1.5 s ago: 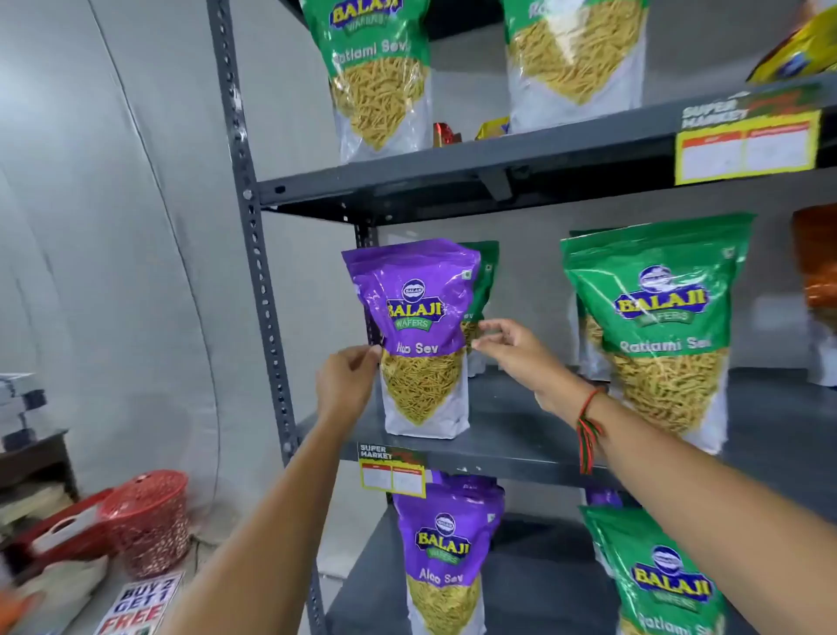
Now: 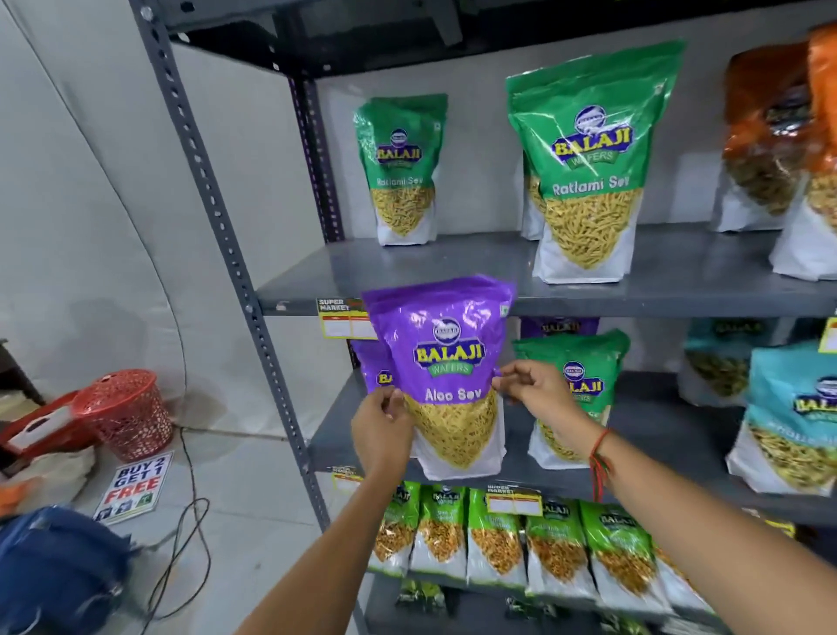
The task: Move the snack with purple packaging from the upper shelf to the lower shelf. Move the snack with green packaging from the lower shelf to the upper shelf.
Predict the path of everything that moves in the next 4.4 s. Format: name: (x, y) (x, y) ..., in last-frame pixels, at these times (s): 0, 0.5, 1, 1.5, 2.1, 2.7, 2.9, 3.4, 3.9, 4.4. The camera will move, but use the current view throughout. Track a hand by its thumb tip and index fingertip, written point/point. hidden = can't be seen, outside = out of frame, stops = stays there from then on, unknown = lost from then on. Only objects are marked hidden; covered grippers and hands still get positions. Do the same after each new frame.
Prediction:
purple Aloo Sev snack bag: (449, 376) (465, 404) (466, 404) (465, 414) stops
green Ratlami Sev snack bag: (575, 395) (575, 395) (575, 395) (575, 395) (579, 398) (585, 388) (529, 316) (405, 177) (397, 192) (392, 193)
left hand: (394, 393)/(399, 398) (422, 413)/(425, 422) (425, 410)/(426, 415) (536, 412)/(530, 416) (544, 401)/(545, 423) (537, 392)/(538, 402) (476, 322)/(476, 332) (353, 176)/(361, 190) (362, 188)/(351, 191) (394, 274)/(372, 256)
right hand: (493, 385)/(494, 379) (504, 406)/(495, 403) (504, 414)/(497, 401) (616, 425)/(618, 416) (620, 411)/(616, 411) (652, 401)/(649, 401) (597, 326)/(592, 329) (461, 183)/(459, 183) (444, 196)/(446, 195) (410, 267)/(423, 233)

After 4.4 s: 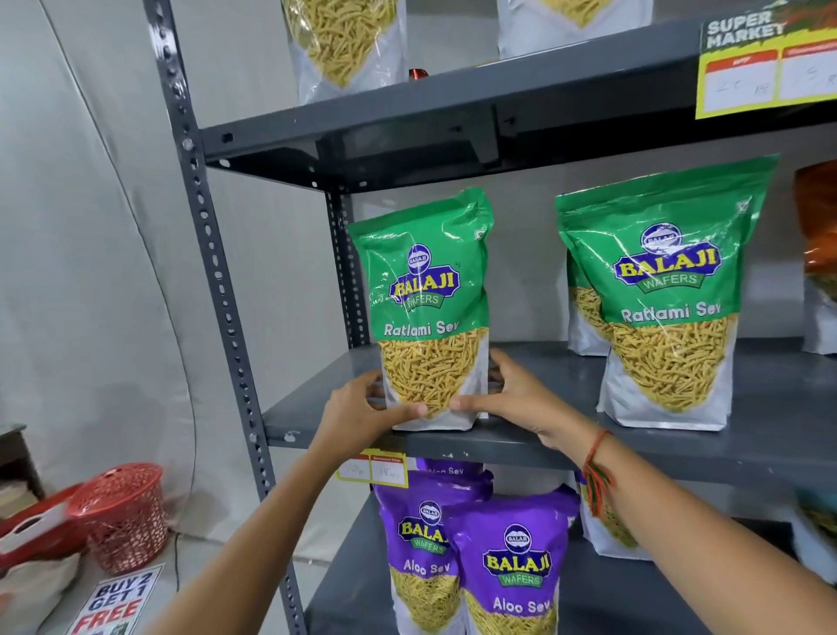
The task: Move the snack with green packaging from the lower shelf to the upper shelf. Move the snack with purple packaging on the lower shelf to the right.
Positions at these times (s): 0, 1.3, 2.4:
purple Aloo Sev snack bag: (515, 576) (522, 588) (638, 584)
green Ratlami Sev snack bag: (428, 312) (398, 308) (398, 308)
left hand: (428, 410)/(402, 382) (474, 633)/(455, 608) outside
right hand: (449, 405)/(462, 357) (586, 622)/(578, 588) outside/(674, 625)

